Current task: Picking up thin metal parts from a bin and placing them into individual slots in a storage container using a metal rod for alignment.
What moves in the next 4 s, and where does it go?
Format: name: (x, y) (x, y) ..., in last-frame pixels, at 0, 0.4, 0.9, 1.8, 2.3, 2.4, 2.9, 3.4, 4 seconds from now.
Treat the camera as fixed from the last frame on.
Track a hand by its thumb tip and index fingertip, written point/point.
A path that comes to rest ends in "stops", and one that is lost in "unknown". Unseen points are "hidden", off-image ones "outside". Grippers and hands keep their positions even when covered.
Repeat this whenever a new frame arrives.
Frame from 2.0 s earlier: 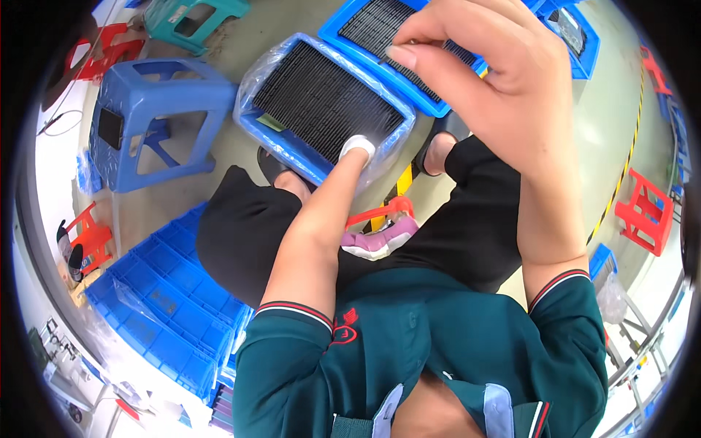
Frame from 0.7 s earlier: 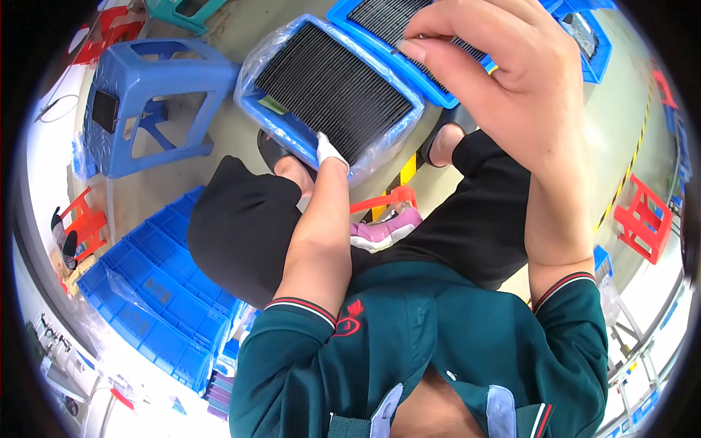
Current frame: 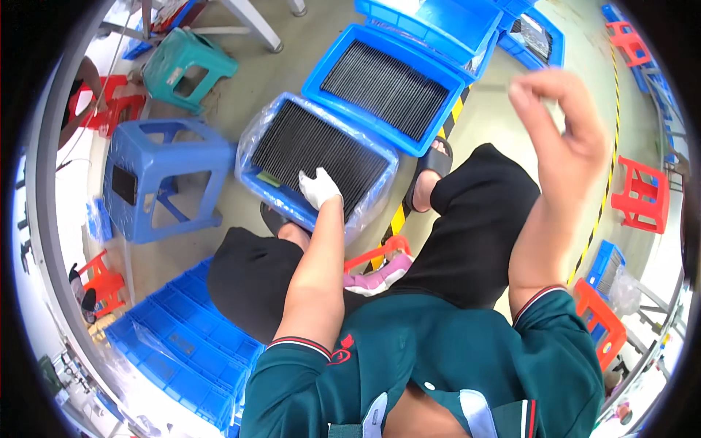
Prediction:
small thin metal pin: (497, 88) (460, 192) (481, 179) (451, 187) (363, 152) (319, 158) (264, 182) (260, 203) (254, 192)
bunch of dark metal rods: hidden hidden (392, 85) (361, 109) (246, 155) (224, 166) (212, 189) (215, 179) (217, 175)
left hand: (319, 168)/(302, 173) (383, 113)/(367, 102) (384, 96)/(371, 86) (366, 107)/(377, 94) (235, 136)/(242, 117) (210, 147)/(217, 130) (200, 170)/(198, 163) (212, 163)/(212, 155) (215, 156)/(215, 152)
right hand: (510, 96)/(516, 88) (470, 199)/(475, 185) (493, 193)/(494, 172) (462, 191)/(469, 177) (378, 143)/(377, 137) (333, 149)/(334, 138) (272, 174)/(272, 165) (269, 193)/(267, 191) (256, 180)/(254, 177)

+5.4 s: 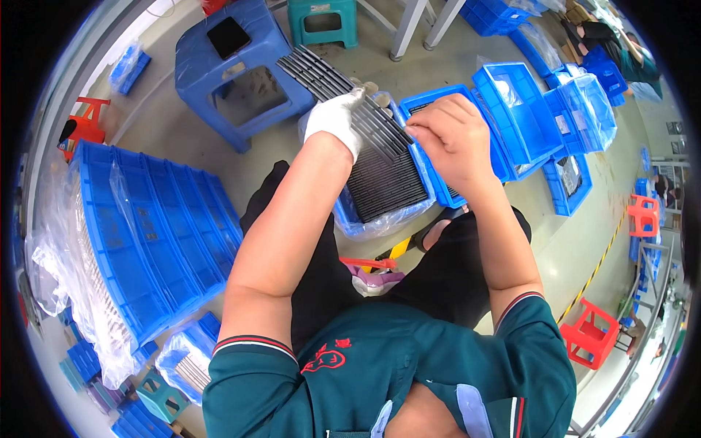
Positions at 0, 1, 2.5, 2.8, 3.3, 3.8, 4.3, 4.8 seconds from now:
small thin metal pin: (404, 130) (384, 144) (395, 135) (396, 134) (400, 132) (382, 145) (399, 133) (393, 136)
right hand: (412, 131)/(415, 125) (401, 149)/(400, 147) (405, 136)/(408, 131) (406, 133)/(409, 129) (409, 134)/(410, 129) (397, 149)/(395, 145) (409, 133)/(411, 128) (405, 134)/(407, 129)

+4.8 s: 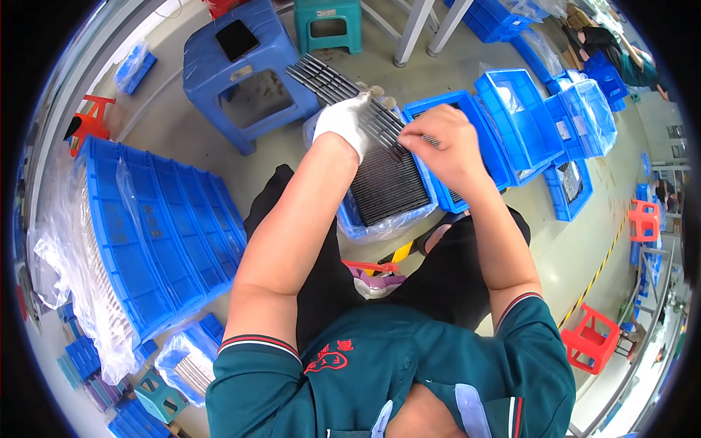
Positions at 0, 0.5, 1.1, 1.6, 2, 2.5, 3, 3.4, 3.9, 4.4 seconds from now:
small thin metal pin: (398, 140) (400, 134) (397, 140) (401, 142) (390, 133) (435, 130) (513, 120) (517, 134) (513, 138) (499, 137)
bunch of dark metal rods: (348, 104) (343, 99) (346, 92) (351, 92) (346, 84) (360, 168) (371, 201) (375, 193) (361, 131) (358, 127)
left hand: (365, 91)/(365, 88) (357, 84)/(357, 81) (359, 81)/(361, 71) (362, 82)/(369, 69) (362, 79)/(367, 73) (373, 173)/(372, 169) (368, 213)/(363, 202) (366, 195)/(361, 193) (360, 130)/(356, 132) (365, 135)/(363, 121)
right hand: (409, 138)/(411, 133) (410, 131)/(412, 128) (408, 134)/(409, 129) (411, 137)/(411, 132) (403, 134)/(405, 131) (442, 134)/(446, 130) (526, 120)/(526, 116) (524, 135)/(528, 133) (519, 145)/(526, 136) (505, 144)/(511, 132)

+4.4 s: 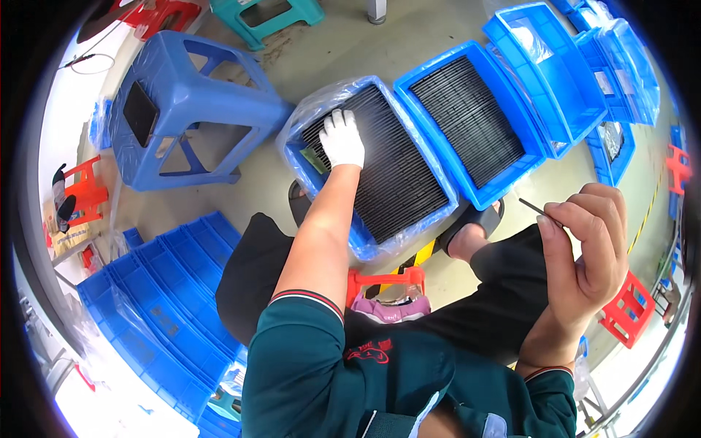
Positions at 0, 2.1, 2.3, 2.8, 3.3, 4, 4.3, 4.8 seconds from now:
small thin metal pin: (535, 209) (476, 201) (497, 199) (538, 209) (579, 282) (572, 275) (573, 280) (568, 281)
bunch of dark metal rods: hidden hidden hidden hidden hidden (455, 99) (460, 96) (462, 138)
left hand: (355, 128)/(348, 112) (315, 121)/(304, 123) (345, 127)/(329, 118) (348, 128)/(342, 116) (437, 105)/(434, 87) (456, 96)/(450, 90) (460, 100)/(453, 98) (465, 123)/(471, 116)
right hand: (544, 220)/(557, 209) (500, 203)/(505, 193) (510, 207)/(517, 197) (551, 223)/(564, 214) (582, 291)/(595, 287) (580, 288)/(588, 284) (579, 292)/(587, 288) (569, 291)/(584, 284)

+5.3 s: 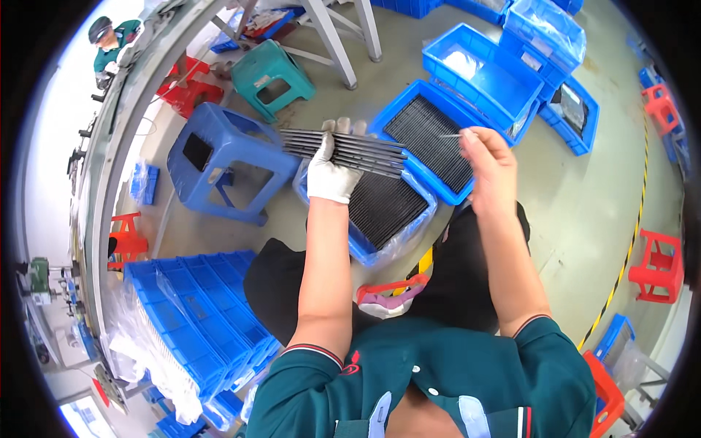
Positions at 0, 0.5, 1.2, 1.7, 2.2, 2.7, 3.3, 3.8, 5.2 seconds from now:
small thin metal pin: (450, 136) (355, 134) (338, 169) (329, 177) (334, 180) (334, 179) (326, 193) (333, 183) (325, 194)
bunch of dark metal rods: (343, 151) (311, 168) (279, 184) (274, 188) (281, 185) stops
left hand: (321, 134)/(327, 124) (301, 144)/(304, 128) (270, 168)/(270, 153) (266, 174)/(269, 156) (275, 170)/(278, 154) (283, 169)/(281, 154) stops
right hand: (463, 137)/(460, 132) (375, 126)/(375, 124) (342, 156)/(342, 155) (332, 168)/(334, 166) (338, 178)/(340, 173) (338, 168)/(342, 164) (339, 190)/(335, 188) (338, 175)/(342, 170) (336, 189)/(343, 182)

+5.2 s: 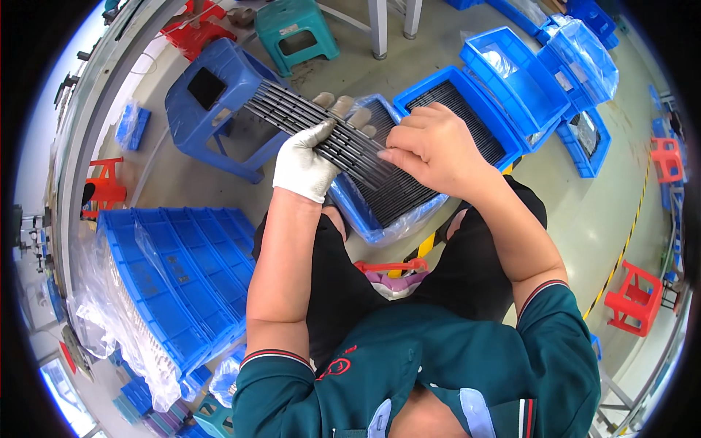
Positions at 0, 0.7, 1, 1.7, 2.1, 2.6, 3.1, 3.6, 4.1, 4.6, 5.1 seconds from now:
small thin metal pin: (378, 155) (373, 164) (381, 149) (374, 159) (373, 158) (364, 167) (368, 157) (369, 156) (374, 146) (379, 135) (446, 122)
bunch of dark metal rods: (320, 132) (320, 131) (320, 131) (322, 132) (322, 130) (312, 128) (311, 129) (312, 130) (311, 130) (322, 126) (378, 200)
left hand: (325, 121)/(327, 98) (326, 118)/(331, 101) (321, 117)/(325, 102) (318, 117)/(320, 99) (319, 117)/(319, 99) (319, 116)/(318, 100) (316, 113)/(313, 97) (318, 116)/(318, 100) (321, 118)/(320, 104) (330, 118)/(328, 105) (388, 202)/(388, 197)
right hand: (392, 153)/(402, 147) (386, 159)/(401, 153) (390, 140)/(393, 134) (382, 153)/(384, 146) (382, 150)/(389, 142) (375, 166)/(378, 157) (374, 149)/(379, 142) (378, 152)/(378, 146) (367, 174)/(370, 166) (390, 130)/(395, 123) (457, 118)/(462, 111)

